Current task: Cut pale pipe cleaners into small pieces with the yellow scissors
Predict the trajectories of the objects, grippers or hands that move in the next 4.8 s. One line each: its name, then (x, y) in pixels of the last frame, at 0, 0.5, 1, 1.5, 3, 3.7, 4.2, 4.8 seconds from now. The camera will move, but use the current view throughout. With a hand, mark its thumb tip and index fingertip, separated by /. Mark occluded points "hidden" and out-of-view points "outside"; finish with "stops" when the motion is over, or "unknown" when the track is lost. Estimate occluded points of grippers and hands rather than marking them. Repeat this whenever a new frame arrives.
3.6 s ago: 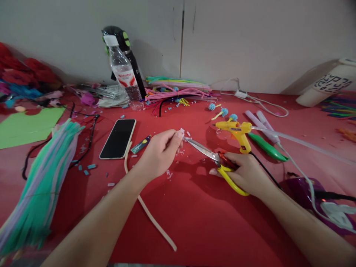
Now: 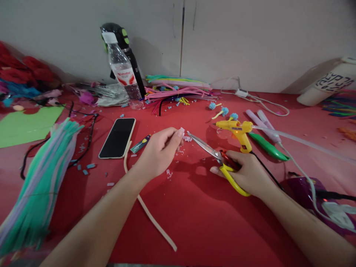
left hand: (184, 132)/(178, 148) (183, 131)/(178, 148) (182, 130)/(175, 148) (179, 130)/(172, 150) (183, 131)/(178, 149) (178, 138)/(170, 152) (166, 140)/(162, 144) (155, 167)/(156, 167)

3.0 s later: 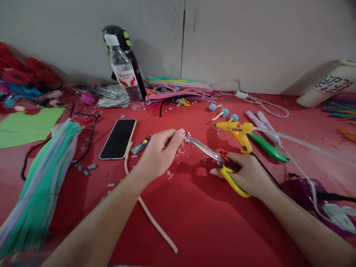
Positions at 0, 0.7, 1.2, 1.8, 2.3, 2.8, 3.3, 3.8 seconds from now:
short pale pink pipe cleaner piece: hidden hidden hidden hidden hidden (153, 168) (151, 165) (176, 136)
left hand: (184, 132)/(179, 150) (179, 140)/(171, 153) (167, 141)/(162, 145) (156, 168)/(157, 168) (151, 166)/(153, 165) (148, 170)/(151, 170) (149, 167)/(149, 168) (174, 138)/(171, 139)

